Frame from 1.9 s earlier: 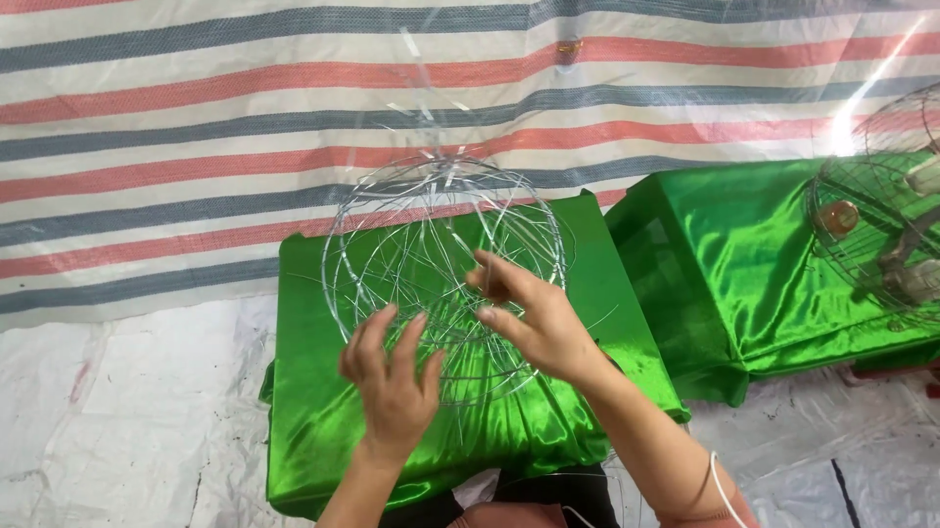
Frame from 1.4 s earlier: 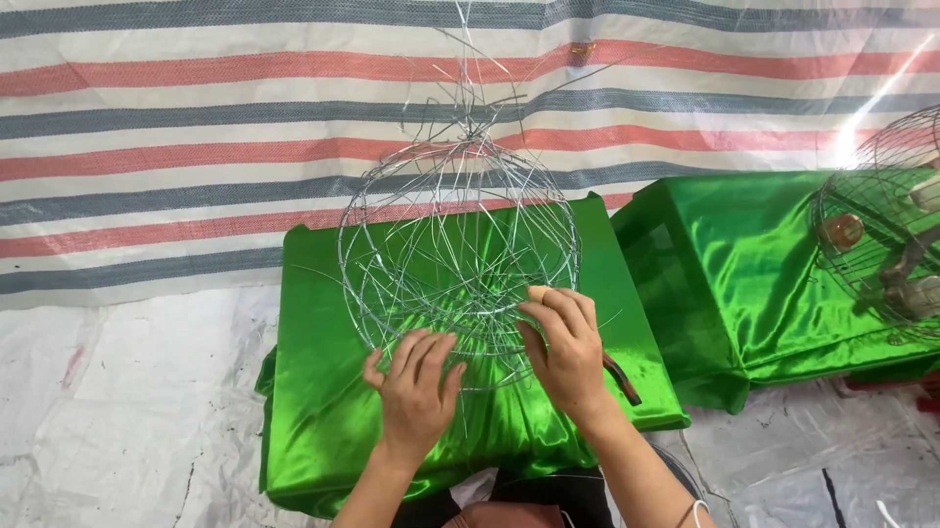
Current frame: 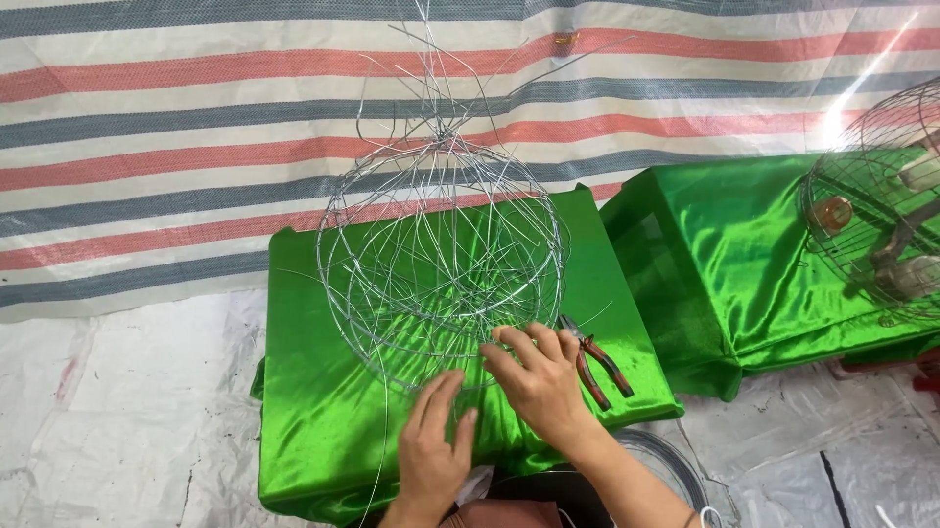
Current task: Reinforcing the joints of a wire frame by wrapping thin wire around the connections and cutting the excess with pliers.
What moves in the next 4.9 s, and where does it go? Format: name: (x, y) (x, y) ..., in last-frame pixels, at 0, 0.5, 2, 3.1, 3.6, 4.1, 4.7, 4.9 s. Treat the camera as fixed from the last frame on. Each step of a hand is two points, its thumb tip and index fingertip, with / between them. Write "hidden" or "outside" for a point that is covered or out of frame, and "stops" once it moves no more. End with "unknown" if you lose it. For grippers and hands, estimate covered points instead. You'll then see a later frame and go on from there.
red-handled pliers: (590, 356) (590, 356) (590, 356) (590, 356) (586, 348) (584, 345) (579, 387) (486, 401)
left hand: (470, 407)/(459, 375) (487, 413)/(450, 365) (472, 332)/(462, 325) (459, 328)/(458, 314) (464, 307)/(452, 321) (468, 289)/(458, 291) (474, 300)/(455, 302) (469, 300)/(451, 309)
right hand: (483, 354)/(486, 349) (480, 348)/(478, 357) (472, 311)/(475, 302) (435, 228)/(417, 235) (534, 308)/(534, 295) (580, 380)/(587, 374) (572, 440)/(551, 411) (501, 463)/(447, 422)

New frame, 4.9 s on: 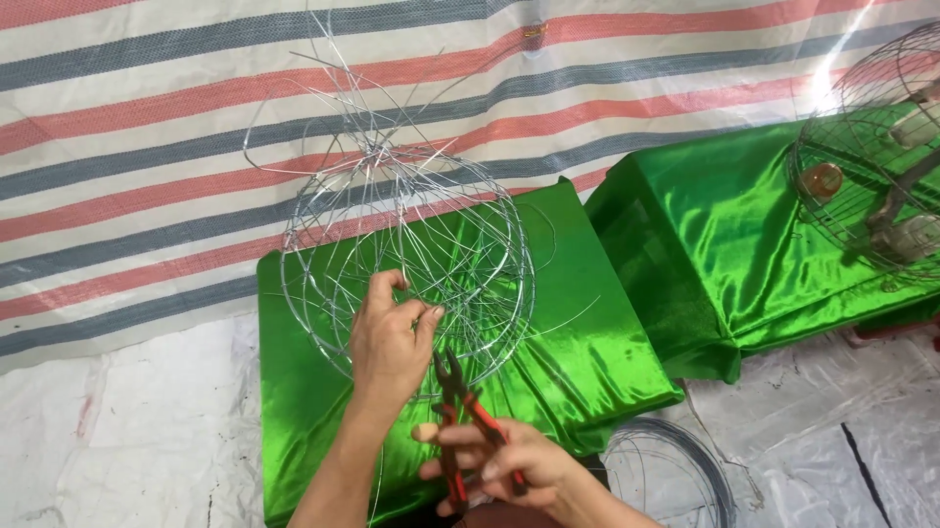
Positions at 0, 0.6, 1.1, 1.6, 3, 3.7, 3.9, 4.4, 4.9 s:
red-handled pliers: (461, 415) (452, 395) (446, 395) (452, 387) (485, 296) (484, 308) (485, 308) (495, 309) (510, 312)
left hand: (443, 312)/(427, 323) (440, 305)/(429, 323) (438, 303)/(426, 322) (435, 306)/(422, 331) (425, 306)/(425, 323) (418, 298)/(407, 306) (422, 290)/(410, 266) (332, 284)/(367, 323) (358, 279)/(382, 321)
right hand: (486, 475)/(432, 436) (463, 451)/(419, 393) (462, 449)/(421, 396) (456, 435)/(441, 419) (517, 294)/(499, 279) (491, 316)/(505, 291) (485, 315)/(500, 286) (496, 315)/(516, 302) (527, 326)/(525, 301)

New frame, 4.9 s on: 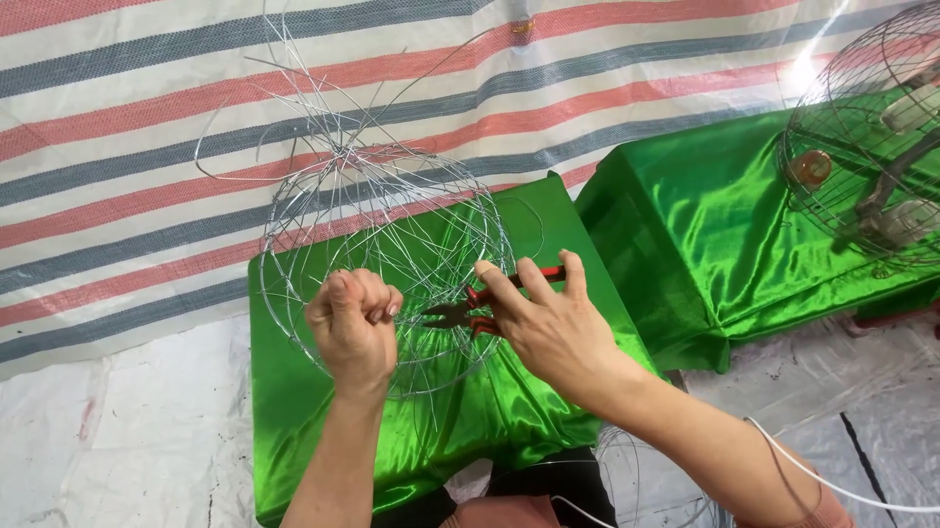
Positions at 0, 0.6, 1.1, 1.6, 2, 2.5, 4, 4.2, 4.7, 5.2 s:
red-handled pliers: (480, 307) (466, 314) (468, 315) (455, 364) (426, 378) (415, 374) (571, 355) stops
left hand: (326, 277)/(353, 318) (334, 285)/(360, 328) (343, 274)/(363, 318) (363, 263)/(375, 280) (344, 271)/(359, 305) (339, 273)/(354, 308) (344, 223)/(376, 257) (346, 226)/(384, 267) (283, 166)/(326, 222) (266, 167)/(320, 220)
right hand: (502, 321)/(500, 295) (496, 320)/(498, 318) (491, 322)/(497, 314) (472, 415)/(447, 397) (440, 435)/(419, 416) (424, 427)/(425, 416) (493, 318)/(493, 299) (404, 304)/(401, 279) (400, 301)/(406, 302) (394, 307)/(400, 305)

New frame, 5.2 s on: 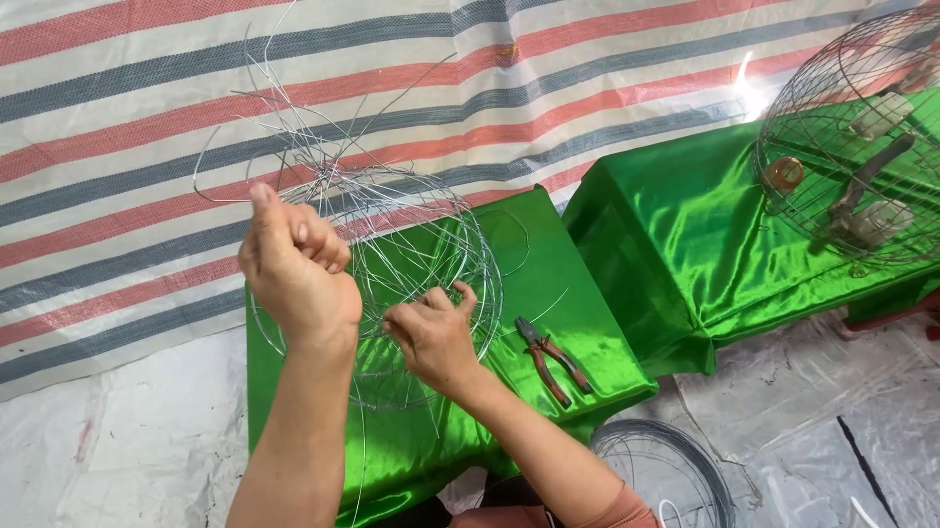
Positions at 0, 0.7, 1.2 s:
left hand: (255, 192)/(305, 239) (388, 296)/(353, 252) (381, 299)/(380, 292)
right hand: (382, 322)/(389, 321) (380, 331)/(392, 291) (389, 323)/(384, 288)

